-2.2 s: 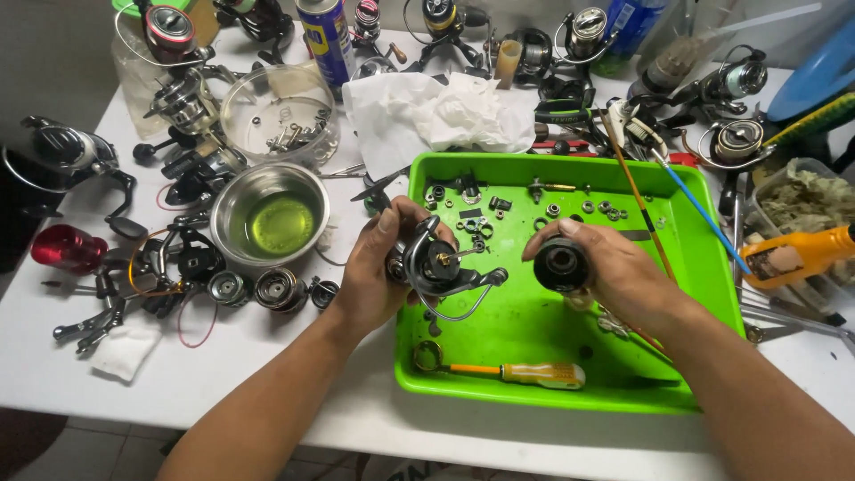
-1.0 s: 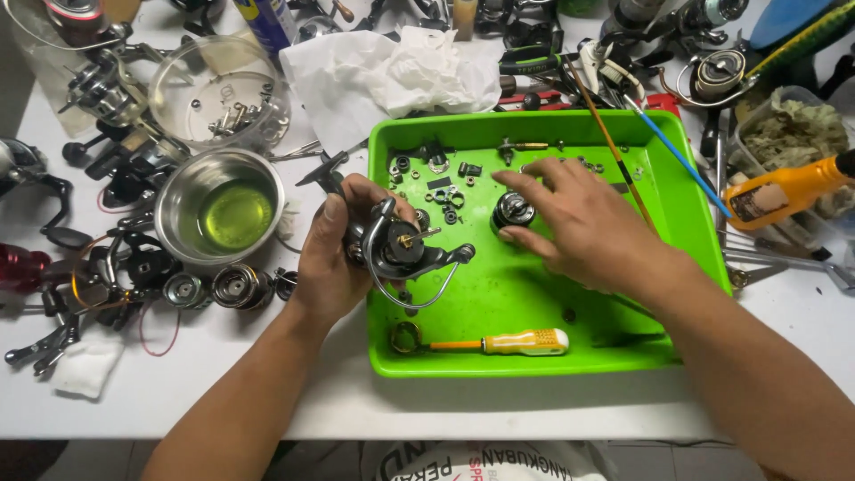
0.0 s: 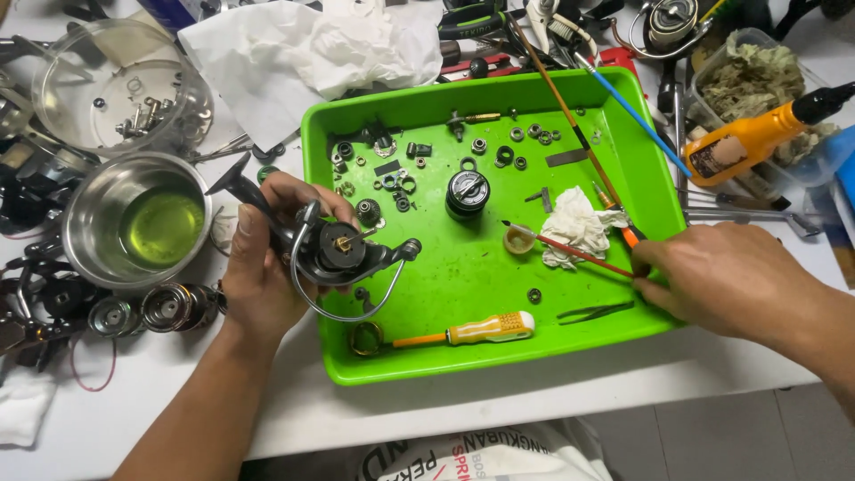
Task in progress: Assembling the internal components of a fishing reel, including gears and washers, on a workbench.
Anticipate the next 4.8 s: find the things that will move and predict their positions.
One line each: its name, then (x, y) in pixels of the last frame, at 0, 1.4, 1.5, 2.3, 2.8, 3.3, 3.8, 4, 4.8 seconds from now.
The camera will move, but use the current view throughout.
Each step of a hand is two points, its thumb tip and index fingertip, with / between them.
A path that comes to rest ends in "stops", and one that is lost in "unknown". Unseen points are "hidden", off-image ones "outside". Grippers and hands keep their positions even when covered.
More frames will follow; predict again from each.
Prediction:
black spinning reel body: (337, 250) (266, 234) (259, 231) (303, 245) (311, 243) (306, 244) (314, 249) (307, 250) (305, 252)
red-handled small brush: (574, 251) (510, 207) (504, 203) (577, 233) stops
left hand: (252, 212)/(310, 207) (148, 197)/(248, 195) (137, 196)/(240, 195) (199, 207)/(282, 204) (211, 205)/(290, 206) (203, 203)/(280, 203) (219, 207)/(283, 202) (210, 213)/(277, 204) (210, 216)/(275, 206)
right hand: (638, 287)/(658, 271) (520, 264)/(515, 253) (495, 255)/(502, 249) (680, 289)/(675, 272) (690, 305)/(680, 318) (670, 326)/(677, 327) (487, 275)/(483, 269) (438, 258)/(447, 255) (434, 242)/(463, 254)

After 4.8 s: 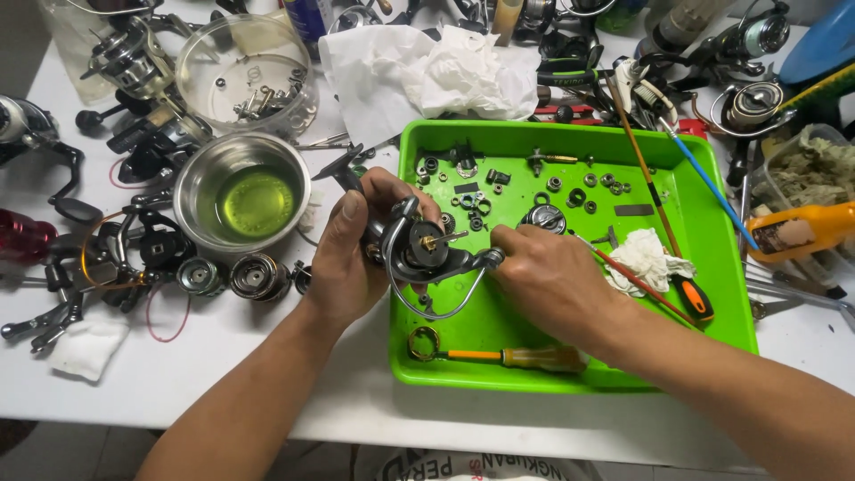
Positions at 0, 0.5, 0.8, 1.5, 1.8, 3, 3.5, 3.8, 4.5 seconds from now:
black spinning reel body: (422, 249) (385, 228) (358, 211) (341, 197) (338, 190) (356, 180) (362, 194) stops
left hand: (355, 201)/(402, 202) (301, 177)/(363, 181) (268, 161)/(341, 171) (243, 148)/(317, 160) (244, 142)/(319, 156) (271, 132)/(336, 149) (273, 144)/(341, 160) stops
right hand: (500, 265)/(529, 281) (519, 238)/(516, 225) (507, 256)/(503, 228) (487, 284)/(453, 240) (544, 163)/(528, 139) (523, 164)/(509, 188) (504, 179)/(475, 193) (488, 153)/(455, 136) (487, 168)/(486, 158)

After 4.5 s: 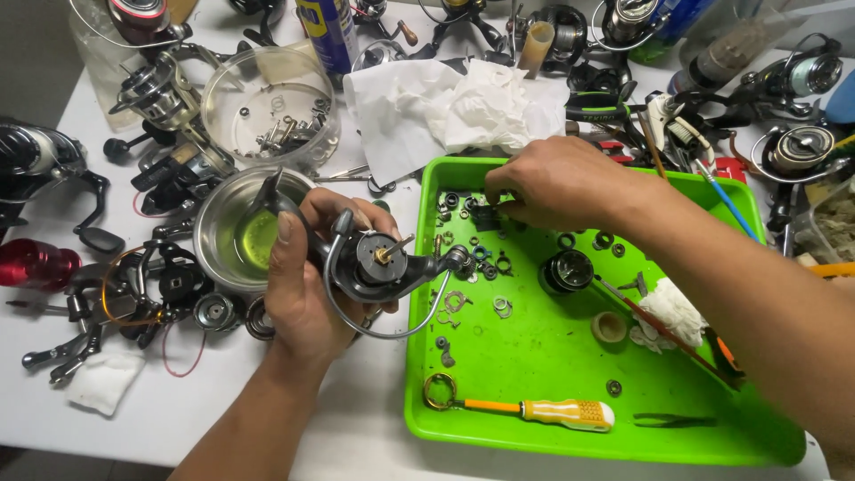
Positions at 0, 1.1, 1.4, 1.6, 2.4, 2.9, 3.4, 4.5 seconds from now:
black spinning reel body: (377, 263) (382, 267) (390, 273) (394, 269) (412, 270) (389, 261) stops
gray curved pawl: (448, 358) (448, 358) (448, 358) (448, 358) (448, 358) (451, 344) (479, 329) (479, 329)
left hand: (291, 216)/(356, 223) (298, 217)/(364, 226) (311, 224)/(370, 231) (325, 224)/(377, 229) (342, 226)/(381, 229) (306, 215)/(357, 221) (301, 215)/(346, 216) (303, 215)/(347, 216)
right hand: (509, 212)/(508, 201) (584, 188)/(572, 176) (671, 211)/(670, 199) (718, 234)/(719, 225) (562, 368)/(536, 332) (517, 372)/(452, 337) (539, 343)/(514, 310) (491, 259)/(490, 263)

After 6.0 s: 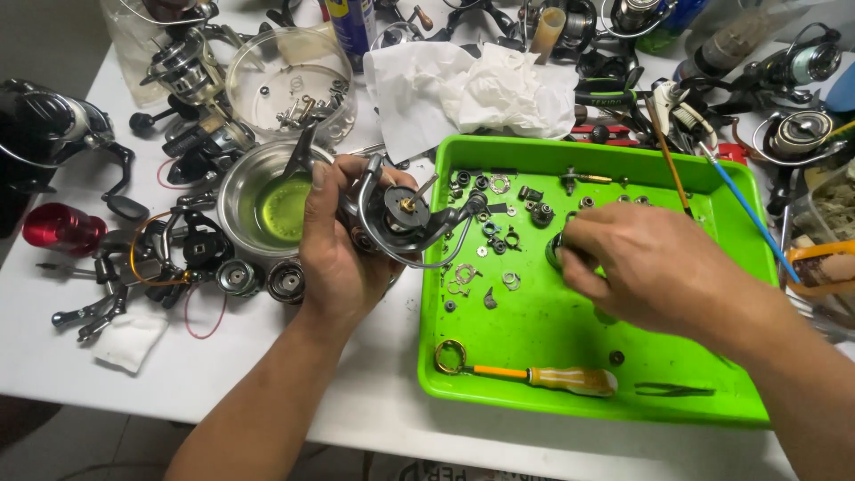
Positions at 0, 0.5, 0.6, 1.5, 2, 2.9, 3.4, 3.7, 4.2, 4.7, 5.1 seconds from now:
black spinning reel body: (402, 214) (403, 214) (404, 215) (426, 232) (434, 236) (444, 247) (430, 240) (428, 232) stops
small gray gear: (449, 306) (449, 306) (449, 306) (449, 306) (449, 306) (449, 306) (449, 306) (449, 306) (449, 306) (449, 306) (496, 287)
left hand: (319, 167)/(364, 171) (323, 169)/(367, 174) (322, 167)/(366, 173) (354, 181)/(411, 195) (365, 186)/(419, 202) (380, 196)/(427, 203) (363, 189)/(417, 200) (358, 184)/(403, 194) (354, 182)/(401, 190) (363, 184)/(404, 198) (367, 186)/(417, 196)
right hand: (562, 260)/(587, 266) (544, 317)/(528, 286) (545, 315)/(521, 284) (529, 280)/(509, 268) (526, 293)/(518, 285) (534, 333)/(524, 327) (560, 306)/(572, 309) (569, 309)/(563, 298) (556, 307)/(569, 306) (466, 314)/(470, 296) (465, 308)/(464, 309)

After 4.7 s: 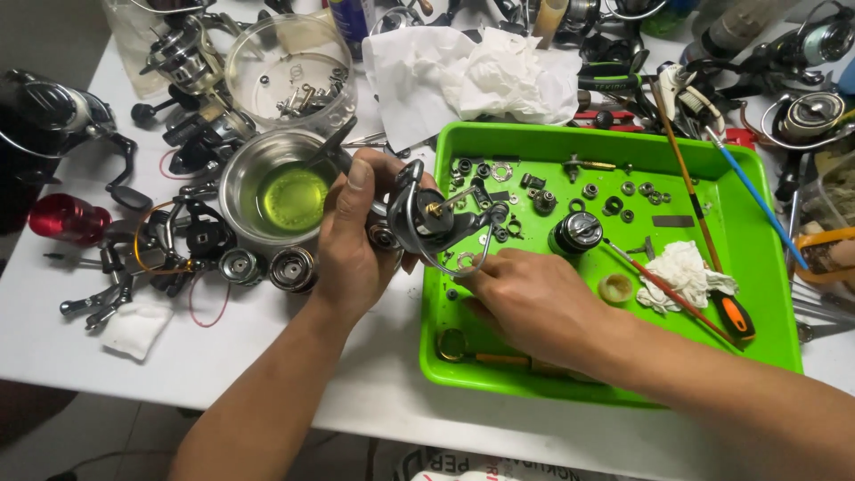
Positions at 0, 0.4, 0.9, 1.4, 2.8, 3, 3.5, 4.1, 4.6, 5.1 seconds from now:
black spinning reel body: (427, 218) (424, 220) (449, 230) (448, 225) (472, 238) (470, 239) (473, 241) (473, 244) stops
black reel spool: (577, 234) (577, 234) (577, 234) (577, 234) (628, 261) (635, 282) (614, 305) (610, 315) (620, 342) (628, 354)
small gray gear: (452, 294) (502, 273) (575, 242) hidden (520, 261) stops
left hand: (362, 168)/(404, 183) (366, 170)/(416, 181) (433, 212)/(441, 191) (434, 211)/(444, 191) (455, 219)/(458, 202) (455, 224)/(463, 207) (456, 223)/(464, 210) (457, 229)/(465, 211) stops
right hand: (468, 302)/(472, 284) (467, 296)/(466, 296) (595, 251)/(578, 238) (543, 261)/(543, 266) (628, 215)/(577, 255) (628, 233)/(574, 275) (602, 260)/(554, 305) (585, 270)/(539, 312) (586, 280)/(548, 324) (578, 290)/(547, 336)

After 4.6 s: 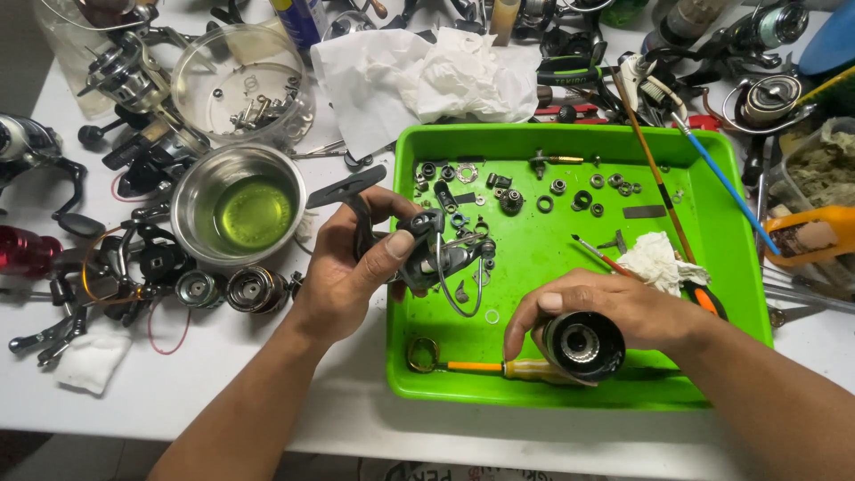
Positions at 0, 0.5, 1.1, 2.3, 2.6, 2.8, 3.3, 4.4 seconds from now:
black spinning reel body: (426, 257) (428, 258) (429, 257) (398, 242) stops
black reel spool: (584, 345) (592, 357) (592, 361) (515, 242) (509, 244) (513, 247) (524, 242) (518, 248)
left hand: (407, 241)/(419, 221) (407, 241)/(421, 222) (408, 242)/(422, 223) (372, 223)/(383, 207) (371, 224)/(383, 206) (374, 223)/(384, 206) (379, 225)/(389, 206) (371, 224)/(392, 205)
right hand: (546, 283)/(513, 330) (538, 294)/(512, 343) (536, 305)/(512, 357) (508, 223)/(534, 221) (496, 233)/(514, 211) (491, 264)/(503, 209) (532, 252)/(522, 219) (510, 211)/(509, 191)

